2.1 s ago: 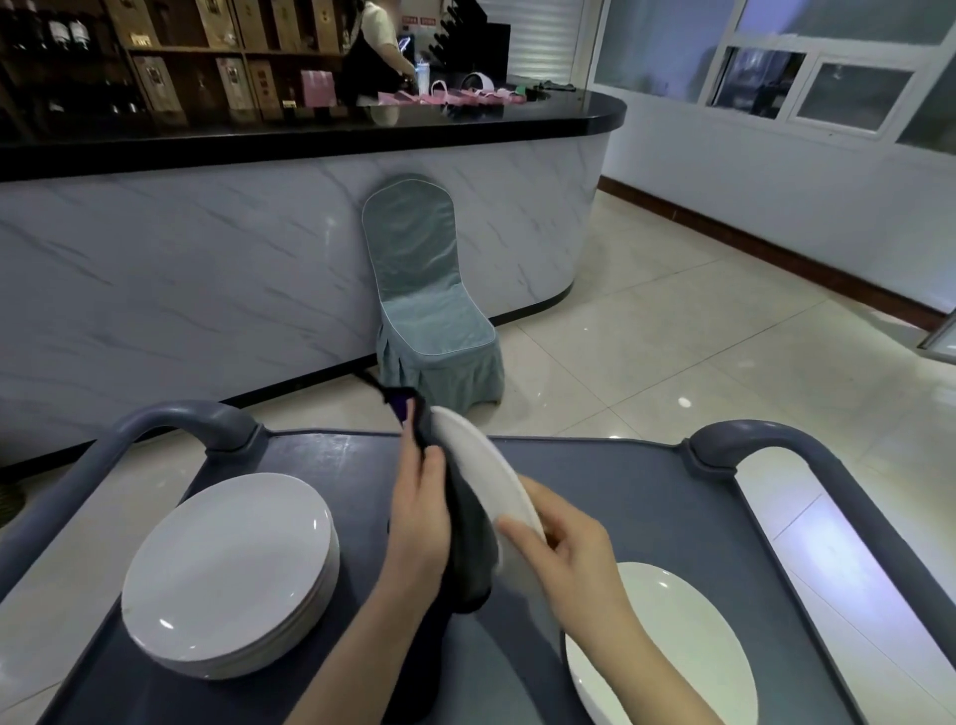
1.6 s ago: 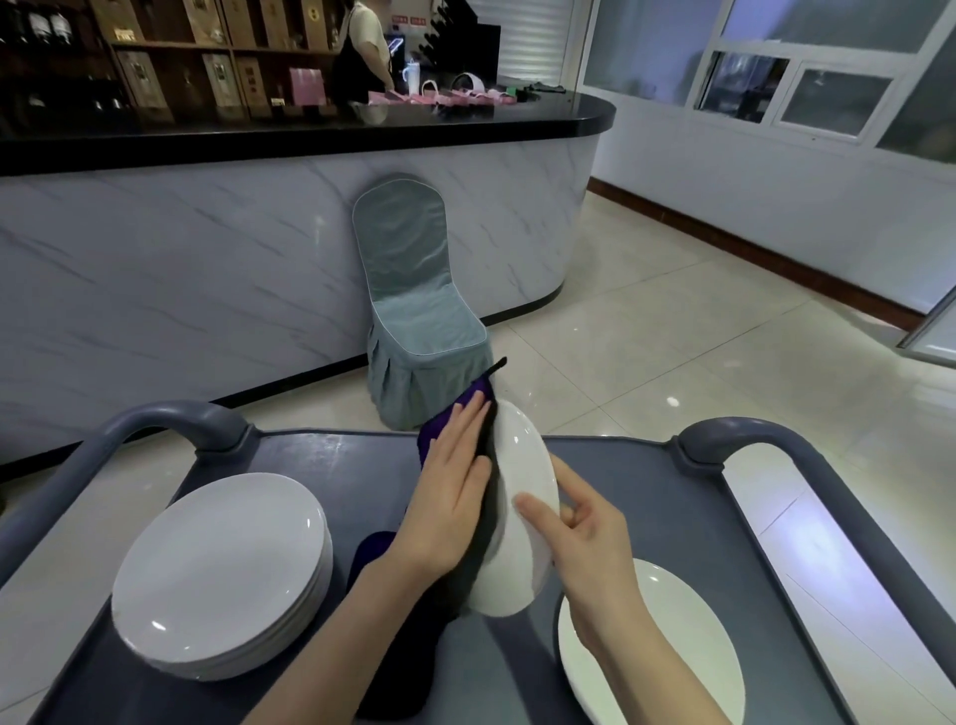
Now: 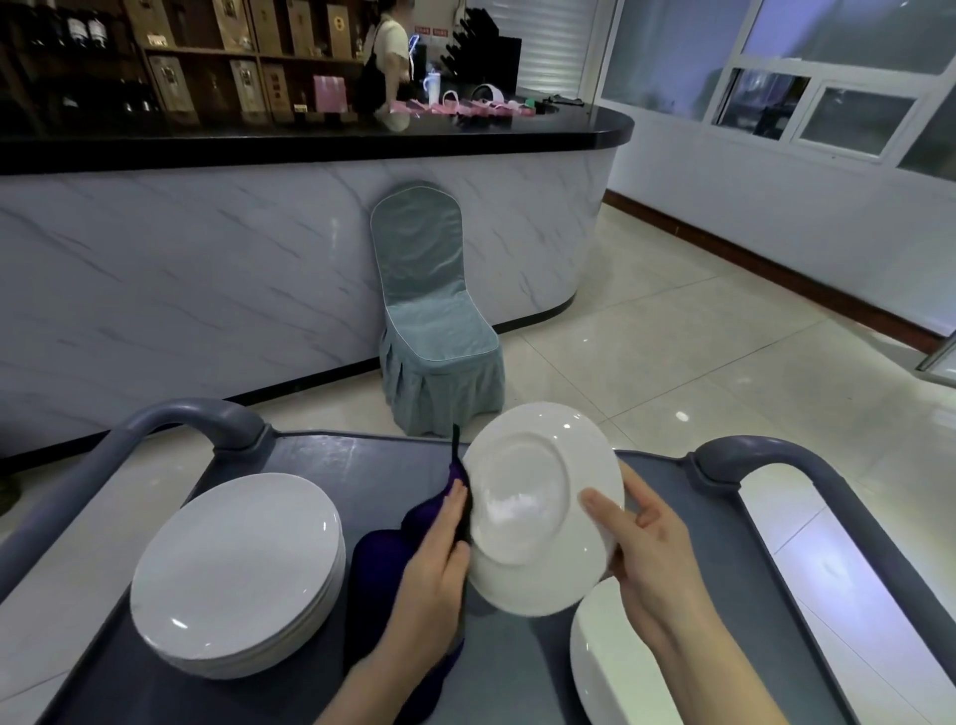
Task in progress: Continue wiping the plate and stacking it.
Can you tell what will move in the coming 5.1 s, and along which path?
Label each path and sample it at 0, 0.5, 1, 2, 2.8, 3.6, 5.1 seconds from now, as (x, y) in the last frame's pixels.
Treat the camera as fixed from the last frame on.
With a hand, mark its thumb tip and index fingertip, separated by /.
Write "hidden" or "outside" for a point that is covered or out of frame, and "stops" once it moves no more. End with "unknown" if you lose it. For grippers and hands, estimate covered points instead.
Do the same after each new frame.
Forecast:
white plate: (539, 508) (536, 481) (537, 477) (561, 519) (580, 506) (480, 503) (255, 562)
purple and gray cloth: (400, 583) (422, 591) (435, 584) (432, 582) (448, 571) (434, 602) (434, 602)
left hand: (463, 545)/(469, 486) (505, 587)/(514, 521) (528, 593)/(540, 528) (516, 540)/(525, 488) (561, 552)/(573, 494) (418, 495)/(411, 472) (142, 592)/(132, 553)
right hand: (581, 494)/(581, 451) (574, 480)/(579, 454) (570, 484)/(574, 465) (583, 519)/(581, 489) (594, 507)/(592, 477) (480, 590)/(457, 543) (319, 547)/(312, 507)

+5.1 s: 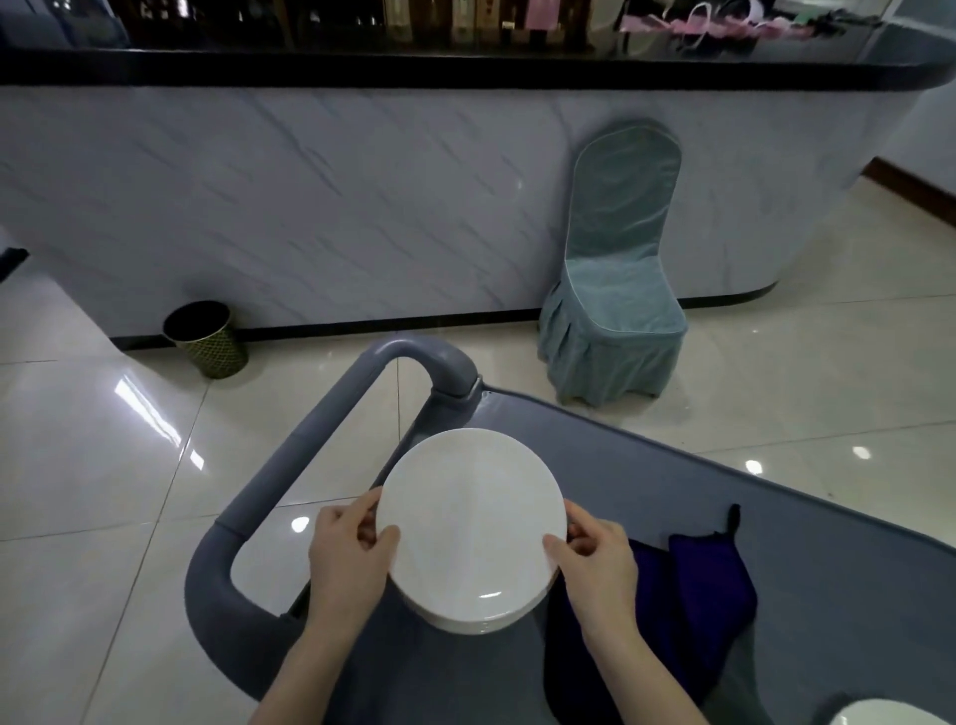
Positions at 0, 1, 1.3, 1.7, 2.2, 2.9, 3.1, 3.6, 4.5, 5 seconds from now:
white plate: (471, 523) (449, 511) stops
white plate: (890, 715) (890, 715) outside outside (746, 671) (768, 704) (770, 682) (812, 656) (847, 660) (807, 680)
purple and gray cloth: (668, 620) (668, 620) (668, 620) (668, 620) (668, 620) (675, 634) (763, 655) (824, 687) (795, 718) (803, 695)
left hand: (390, 528)/(383, 486) outside outside outside (656, 658)/(660, 625) (659, 606)/(663, 533) (777, 634)/(824, 552) outside (855, 658)/(866, 580) (869, 657)/(903, 593)
right hand: (548, 541)/(550, 498) outside outside outside (900, 710)/(908, 664) (905, 723)/(917, 688) (913, 713)/(927, 672) outside outside outside

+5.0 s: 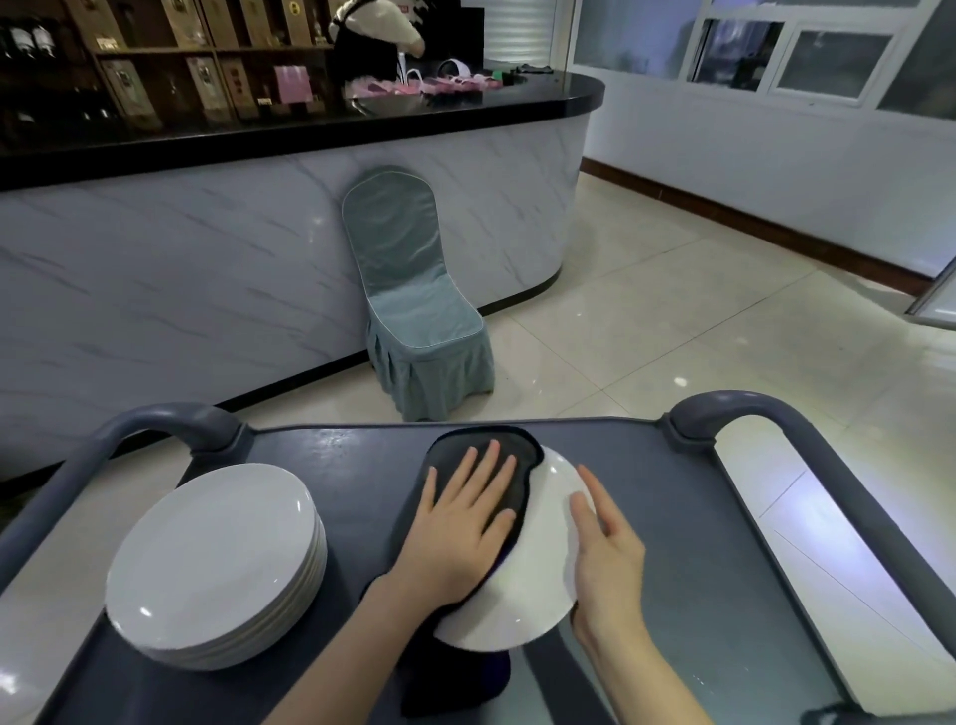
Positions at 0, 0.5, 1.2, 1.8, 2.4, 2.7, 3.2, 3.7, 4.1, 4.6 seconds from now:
white plate: (515, 549) (509, 559) (531, 554) (527, 538) (519, 539) (513, 516) (512, 551) (484, 493) (513, 549) (515, 561)
purple and gray cloth: (463, 553) (455, 537) (430, 566) (420, 571) (415, 578) (427, 574) (395, 584) (442, 594) (397, 581) (403, 586)
left hand: (504, 506)/(509, 452) (525, 506)/(520, 446) (477, 461)/(461, 474) (460, 454)/(457, 475) (446, 456)/(447, 480) (434, 471)/(444, 491) (458, 462)/(459, 477) (411, 493)/(423, 500) (452, 461)/(460, 475) (446, 485)/(446, 496)
right hand: (573, 494)/(577, 466) (548, 494)/(550, 462) (556, 463)/(538, 432) (565, 446)/(552, 415) (552, 465)/(538, 431) (568, 457)/(558, 422) (543, 474)/(523, 443) (535, 496)/(540, 454) (547, 466)/(520, 442) (557, 486)/(524, 488)

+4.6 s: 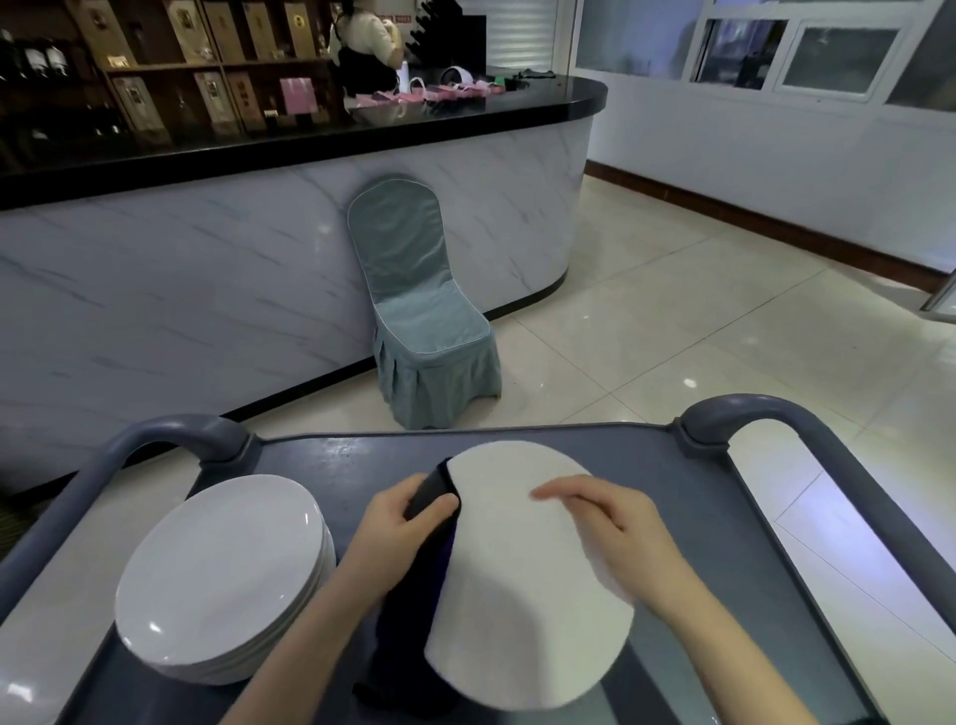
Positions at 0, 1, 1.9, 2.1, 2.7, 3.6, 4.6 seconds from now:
white plate: (526, 574) (520, 588) (518, 556) (493, 525) (502, 533) (455, 516) (498, 535)
purple and gray cloth: (412, 598) (399, 600) (412, 609) (458, 625) (425, 607) (415, 583) (429, 580)
left hand: (454, 496)/(454, 506) (469, 487)/(465, 503) (442, 489)/(452, 495) (417, 520)/(427, 526) (428, 506)/(435, 503) (403, 463)/(433, 487) (460, 469)/(465, 420)
right hand: (567, 495)/(533, 499) (524, 473)/(509, 474) (553, 467)/(538, 457) (567, 509)/(559, 498) (552, 476)/(542, 491) (490, 548)/(451, 511) (510, 510)/(504, 469)

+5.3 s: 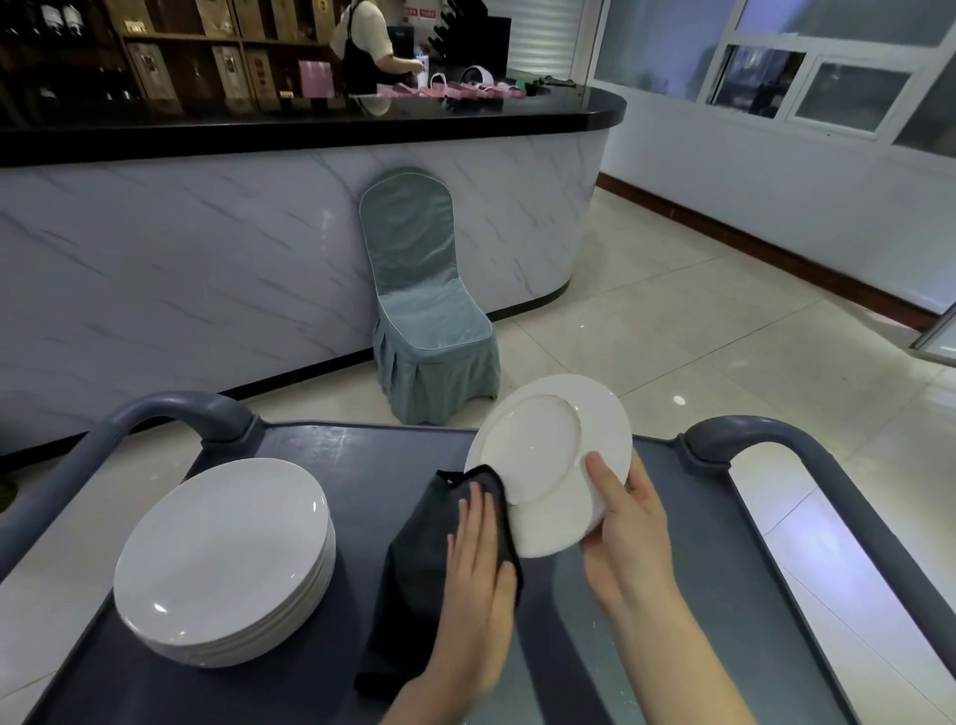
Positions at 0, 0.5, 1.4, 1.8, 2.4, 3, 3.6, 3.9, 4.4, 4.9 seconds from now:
white plate: (550, 465) (527, 558) (558, 520) (569, 497) (621, 522) (614, 531) (408, 570) (257, 551) (225, 547) (218, 548)
purple and gray cloth: (430, 580) (454, 565) (454, 573) (449, 576) (474, 578) (499, 605) stops
left hand: (505, 550)/(489, 492) (515, 491)/(532, 444) (529, 541)/(549, 487) (534, 554)/(551, 496) (592, 568)/(605, 506) (580, 496)/(552, 461) (327, 575)/(313, 519) (171, 541)/(133, 498) (152, 545)/(131, 503) (156, 533)/(153, 491)
right hand: (585, 458)/(590, 430) (536, 516)/(527, 484) (571, 513)/(561, 484) (590, 493)/(580, 465) (640, 516)/(628, 488) (613, 594)/(589, 549) (479, 537)/(477, 495) (341, 512)/(343, 473) (295, 514)/(300, 481) (286, 514)/(314, 478)

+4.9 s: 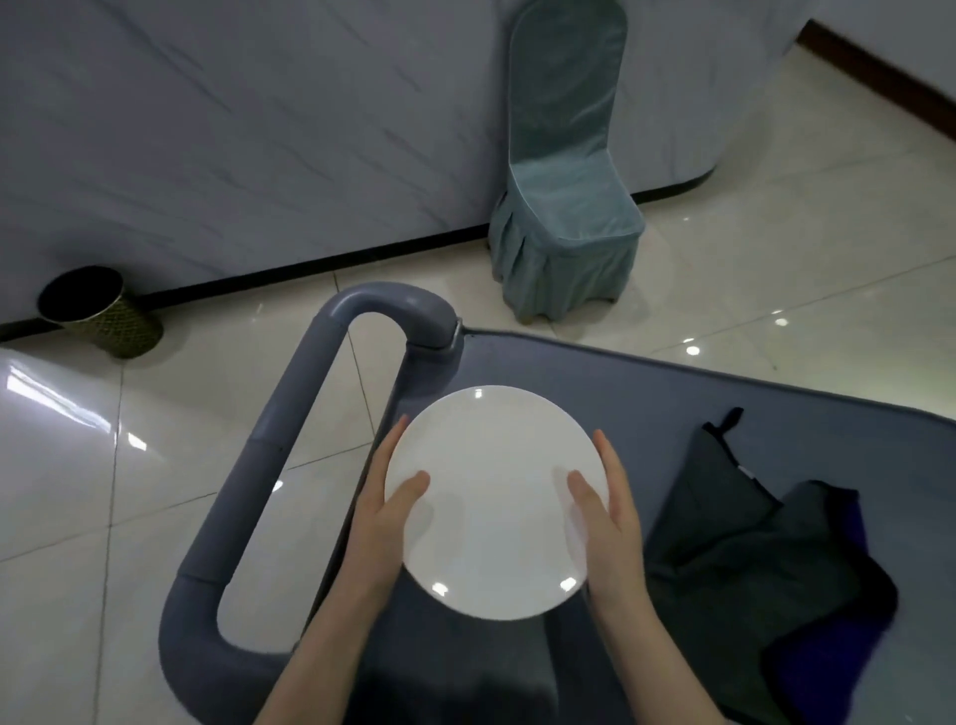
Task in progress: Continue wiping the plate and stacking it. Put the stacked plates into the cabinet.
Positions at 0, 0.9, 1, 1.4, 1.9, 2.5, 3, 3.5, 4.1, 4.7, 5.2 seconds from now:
white plate: (496, 502) (498, 500) (522, 519) outside hidden hidden hidden hidden hidden hidden hidden
stack of white plates: (496, 508) (497, 507) (521, 527) outside hidden hidden hidden hidden hidden hidden hidden
left hand: (430, 476)/(411, 419) (399, 481)/(389, 388) (418, 495)/(411, 399) outside/(951, 718) unknown
right hand: (563, 470)/(592, 430) (592, 478)/(623, 422) (626, 498)/(664, 442) outside unknown

